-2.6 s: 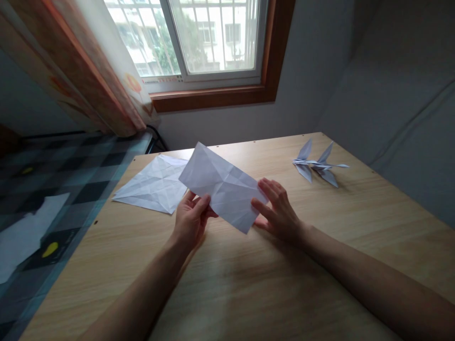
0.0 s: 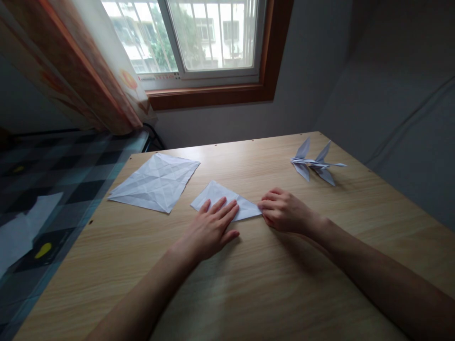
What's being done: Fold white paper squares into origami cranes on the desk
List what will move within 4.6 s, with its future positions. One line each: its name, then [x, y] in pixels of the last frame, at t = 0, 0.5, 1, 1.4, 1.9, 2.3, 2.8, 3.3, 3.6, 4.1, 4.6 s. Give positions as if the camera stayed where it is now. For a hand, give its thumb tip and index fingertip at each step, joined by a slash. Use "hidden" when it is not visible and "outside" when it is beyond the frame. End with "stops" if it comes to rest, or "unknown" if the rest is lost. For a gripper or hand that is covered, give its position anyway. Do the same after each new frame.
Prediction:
white origami paper being folded: [225, 202] [219, 201] [221, 196] [212, 186] [239, 213] [239, 208] stops
left hand: [238, 232]/[240, 209] [227, 217]/[234, 214] [223, 210]/[223, 207] [215, 199]/[214, 202] [222, 208]/[215, 187] [229, 219]/[237, 209] [237, 227]/[243, 212] [232, 226]/[238, 225] [237, 239]/[238, 227] [236, 244]/[239, 233] [238, 230]/[239, 224]
right hand: [264, 213]/[265, 217] [260, 211]/[259, 215] [271, 197]/[267, 195] [255, 219]/[246, 212] [254, 220]/[248, 221] [253, 224]/[257, 220] [253, 210]/[248, 201] [257, 205]/[251, 203] [255, 213]/[250, 210] [253, 224]/[245, 221] [253, 220]/[249, 224]

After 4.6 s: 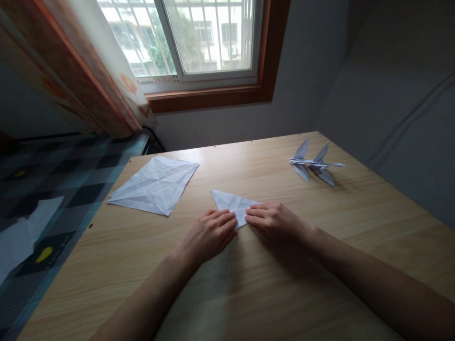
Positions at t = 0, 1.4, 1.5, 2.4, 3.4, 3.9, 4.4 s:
white origami paper being folded: [237, 207] [246, 208] [242, 213] [243, 221] stops
left hand: [237, 231]/[238, 226] [251, 239]/[230, 191] [254, 244]/[232, 193] [254, 249]/[235, 195] [220, 222]/[237, 201] [235, 231]/[240, 222] [239, 245]/[238, 209]
right hand: [253, 222]/[249, 225] [248, 209]/[250, 199] [245, 221]/[244, 198] [245, 225]/[244, 197] [258, 208]/[246, 211] [245, 232]/[243, 207] [251, 235]/[246, 200]

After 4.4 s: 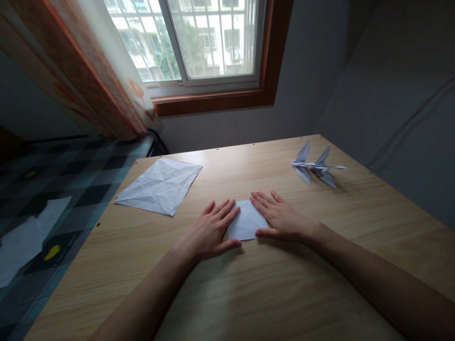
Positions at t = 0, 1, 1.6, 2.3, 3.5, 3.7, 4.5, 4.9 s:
white origami paper being folded: [246, 220] [239, 210] [239, 215] [242, 215] [244, 218] stops
left hand: [241, 245]/[241, 211] [237, 230]/[233, 220] [230, 217]/[225, 224] [232, 228]/[237, 222] [238, 240]/[240, 217] [240, 244]/[241, 218] [238, 241]/[248, 221] [244, 245]/[248, 220]
right hand: [253, 236]/[249, 201] [252, 232]/[253, 223] [250, 219]/[254, 221] [252, 234]/[243, 236] [263, 215]/[253, 219] [257, 218]/[253, 223] [253, 209]/[251, 206] [251, 219]/[247, 217]

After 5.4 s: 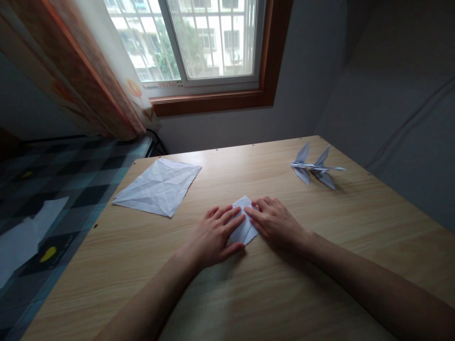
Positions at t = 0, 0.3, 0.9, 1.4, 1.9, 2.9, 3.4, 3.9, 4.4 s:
white origami paper being folded: [244, 222] [244, 221] [242, 220] [242, 221] [241, 223] [243, 219] [238, 209] stops
left hand: [243, 247]/[246, 218] [246, 251]/[245, 212] [243, 252]/[230, 225] [241, 251]/[232, 222] [234, 229]/[225, 224] [228, 226]/[227, 230] [236, 237]/[240, 216] [231, 224]/[234, 220] [228, 217]/[231, 209]
right hand: [252, 220]/[245, 212] [253, 221]/[245, 203] [256, 234]/[255, 222] [256, 224]/[260, 224] [261, 213]/[261, 221] [239, 247]/[232, 228] [250, 230]/[238, 218] [254, 233]/[253, 231] [252, 235]/[243, 229]

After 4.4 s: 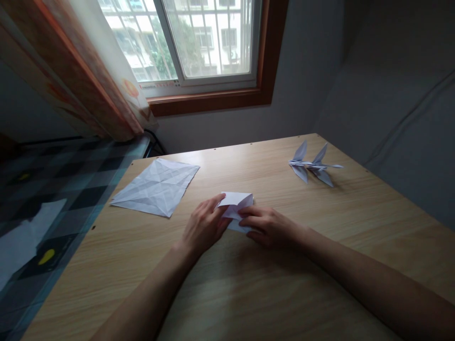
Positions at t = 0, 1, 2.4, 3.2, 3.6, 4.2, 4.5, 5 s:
white origami paper being folded: [237, 208] [235, 210] [233, 217] [236, 214] [234, 218] [239, 210] [241, 209] [244, 207]
left hand: [226, 217]/[229, 208] [225, 209]/[223, 197] [224, 209]/[222, 202] [225, 211]/[224, 218] [219, 209]/[220, 205] [230, 219]/[232, 218] [237, 228]/[239, 226] [237, 227]/[236, 231]
right hand: [251, 234]/[241, 228] [246, 242]/[242, 231] [243, 257]/[240, 240] [242, 252]/[241, 239] [256, 218]/[243, 221] [256, 216]/[250, 218] [258, 220]/[249, 218] [253, 214]/[257, 207]

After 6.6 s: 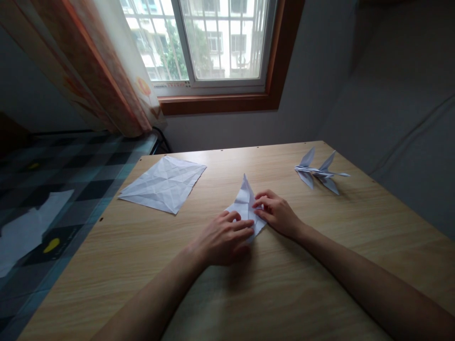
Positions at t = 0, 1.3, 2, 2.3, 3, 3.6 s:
white origami paper being folded: [245, 210] [254, 235] [257, 226] [259, 226] [256, 225] [250, 216]
left hand: [248, 247]/[254, 235] [257, 252]/[244, 255] [254, 254]/[261, 241] [250, 252]/[259, 245] [243, 246]/[254, 241] [247, 232]/[255, 223]
right hand: [257, 210]/[254, 211] [266, 234]/[270, 231] [264, 204]/[263, 193] [271, 209]/[267, 201] [272, 206]/[276, 207] [265, 201]/[258, 197]

